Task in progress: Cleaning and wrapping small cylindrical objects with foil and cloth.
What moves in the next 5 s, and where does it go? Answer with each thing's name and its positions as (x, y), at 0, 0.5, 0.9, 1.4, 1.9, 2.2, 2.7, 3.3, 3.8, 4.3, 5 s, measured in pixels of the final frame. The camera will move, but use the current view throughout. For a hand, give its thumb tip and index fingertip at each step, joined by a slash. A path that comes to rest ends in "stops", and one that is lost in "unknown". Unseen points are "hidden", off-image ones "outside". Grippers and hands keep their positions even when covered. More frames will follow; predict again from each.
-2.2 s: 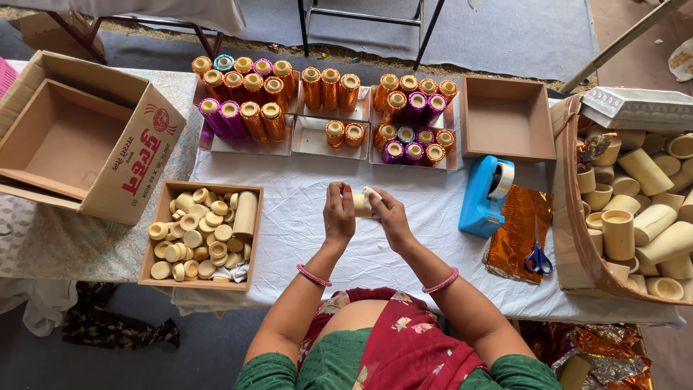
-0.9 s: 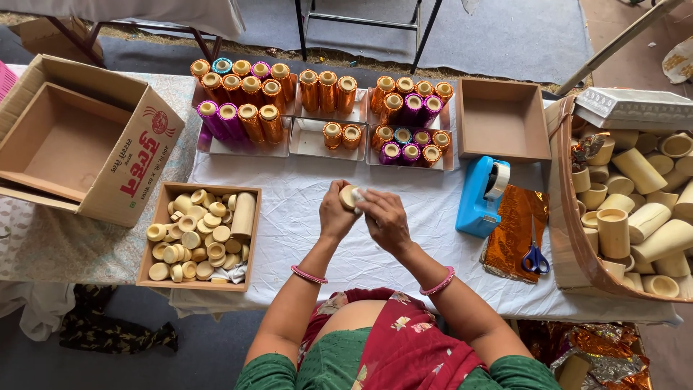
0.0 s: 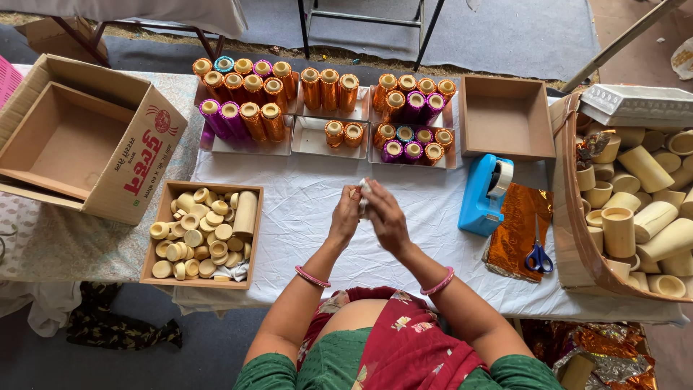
small wooden cylinder: (356, 196) (356, 195) (363, 204) (368, 207) (361, 208) (366, 212) (364, 215) (365, 203) (360, 201) (367, 205) (353, 205)
white wiping cloth: (365, 195) (369, 195) (378, 218) (383, 215) (376, 201) (381, 218) (381, 216) (380, 214) (378, 202) (380, 195) (415, 182)
left hand: (354, 187)/(358, 189) (346, 186)/(353, 190) (353, 192)/(357, 190) (361, 194)/(362, 197) (350, 189)/(357, 200) (356, 194)/(359, 204) (354, 195)/(361, 204) (367, 200)/(359, 190) (374, 213)/(364, 191) (372, 206)/(363, 206) (353, 212)/(358, 197)
right hand: (367, 208)/(361, 193) (374, 199)/(368, 185) (374, 206)/(368, 196) (378, 205)/(371, 195) (379, 213)/(373, 208) (376, 214)/(368, 201) (375, 213)/(370, 195) (379, 206)/(377, 201) (383, 207)/(383, 193) (380, 199)/(375, 200) (456, 213)/(461, 202)

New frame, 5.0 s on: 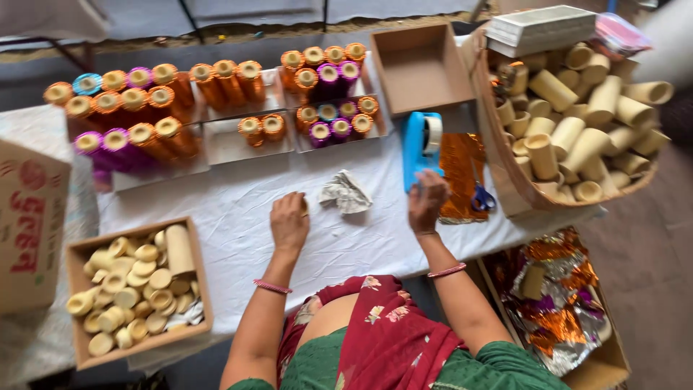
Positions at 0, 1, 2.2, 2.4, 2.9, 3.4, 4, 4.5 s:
small wooden cylinder: (302, 204) (303, 205) (302, 206) (290, 206) (286, 207) (315, 213) stops
orange foil sheet with silver back: (461, 173) (475, 179) (440, 176) (356, 187) (311, 201) (296, 195) stops
left hand: (303, 211)/(304, 194) (317, 213)/(294, 192) (316, 213)/(295, 199) (307, 209)/(286, 204) (297, 210)/(273, 195) (323, 226)/(306, 198) (318, 225)/(304, 196) (315, 227)/(307, 207)
right hand: (405, 188)/(407, 177) (465, 189)/(469, 189) (430, 176)/(433, 178) (353, 192)/(355, 188) (337, 196)/(337, 196) (340, 198)/(340, 181) (323, 221)/(315, 198) (334, 228)/(331, 220)

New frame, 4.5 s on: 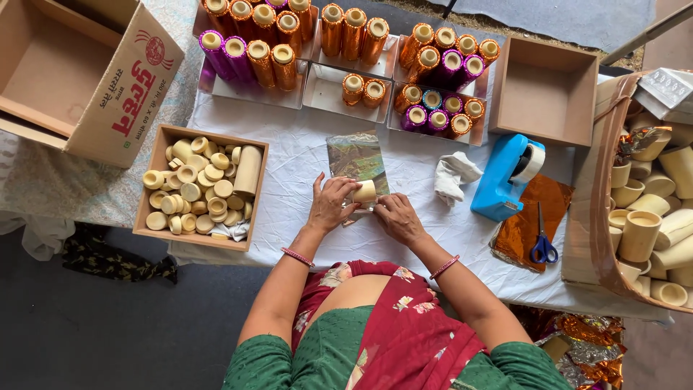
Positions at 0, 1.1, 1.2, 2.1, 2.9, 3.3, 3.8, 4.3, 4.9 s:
orange foil sheet with silver back: (358, 173) (363, 178) (363, 179) (361, 176) (364, 177) (366, 179) (365, 186) (363, 180) (364, 176)
left hand: (359, 207)/(359, 186) (350, 202)/(355, 187) (353, 199)/(355, 185) (356, 186)/(355, 178) (359, 190)/(359, 181) (359, 189)/(357, 182) (357, 187)/(356, 183) (362, 196)/(361, 188) (358, 198)/(358, 184)
right hand: (377, 215)/(377, 207) (365, 208)/(364, 183) (365, 203)/(368, 183) (379, 173)/(375, 177) (383, 190)/(383, 174) (381, 190)/(384, 182) (373, 198)/(379, 199) (367, 225)/(367, 221) (367, 198)/(370, 183)

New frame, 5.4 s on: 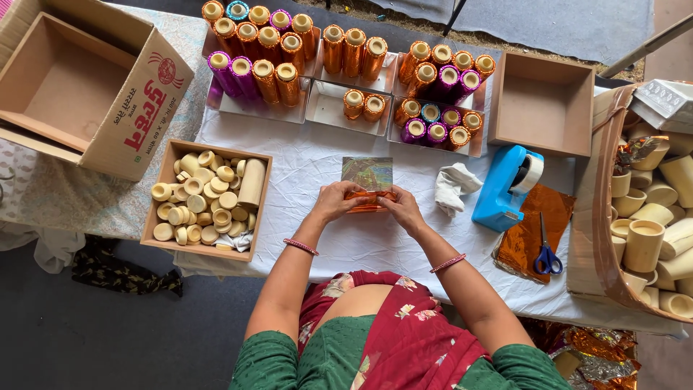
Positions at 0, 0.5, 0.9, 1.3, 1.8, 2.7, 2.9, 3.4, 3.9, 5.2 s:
orange foil sheet with silver back: (367, 187) (365, 187) (369, 188) (376, 192) (376, 189) (368, 196) (368, 194) (376, 189) (381, 190) (383, 190)
left hand: (365, 202)/(362, 193) (367, 195)/(362, 192) (365, 185)/(362, 174) (367, 207)/(365, 188) (368, 208)/(367, 186) (369, 214)/(364, 169) (366, 205)/(363, 192) (365, 197)/(366, 192) stops
right hand: (379, 198)/(379, 198) (370, 210)/(370, 195) (372, 199)/(371, 177) (371, 188)/(372, 171) (370, 175)/(379, 168) (373, 198)/(374, 182) (376, 196)/(370, 184) (423, 203)/(428, 197) (520, 204)/(517, 208) (513, 223)/(509, 225)

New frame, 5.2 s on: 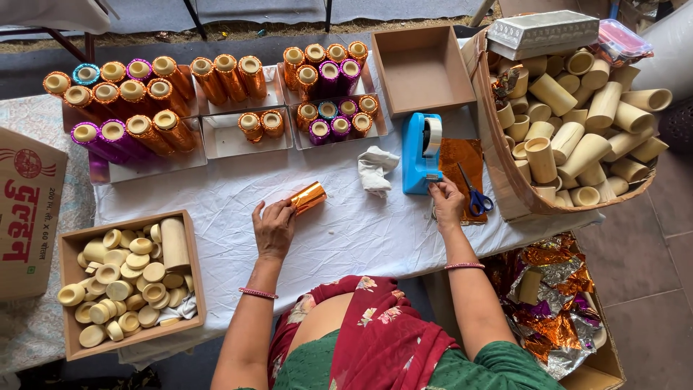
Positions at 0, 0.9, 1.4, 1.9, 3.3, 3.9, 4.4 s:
orange foil sheet with silver back: (305, 199) (291, 206) stops
left hand: (294, 211)/(293, 208) (288, 212)/(280, 195) (291, 213)/(282, 191) (290, 210)/(287, 200) (292, 212)/(292, 211) (292, 210)/(286, 206) (284, 214)/(268, 188)
right hand: (432, 184)/(430, 186) (297, 212)/(280, 172) (299, 208)/(291, 182) (310, 210)/(307, 204) (299, 211)/(302, 210) (303, 220)/(293, 192) (301, 210)/(283, 169)

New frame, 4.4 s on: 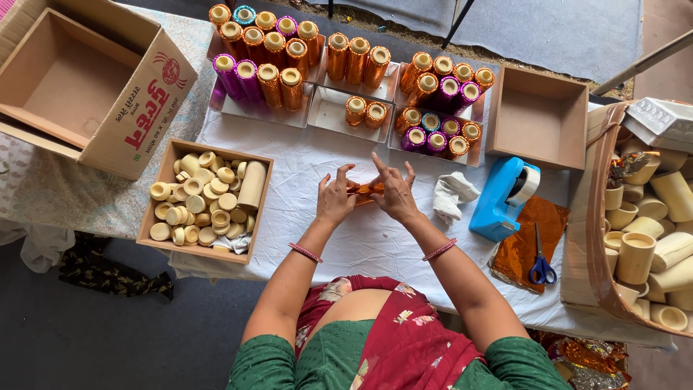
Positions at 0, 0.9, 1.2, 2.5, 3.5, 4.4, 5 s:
left hand: (355, 194)/(353, 165) (359, 193)/(362, 168) (364, 199)/(367, 172) (361, 201)/(367, 175) (373, 210)/(349, 173) (366, 203)/(342, 170) (366, 201)/(337, 172)
right hand: (371, 197)/(374, 154) (373, 196)/(373, 193) (369, 197)/(371, 192) (372, 184)/(376, 166) (377, 201)/(386, 182) (374, 206)/(380, 188) (373, 201)/(380, 189)

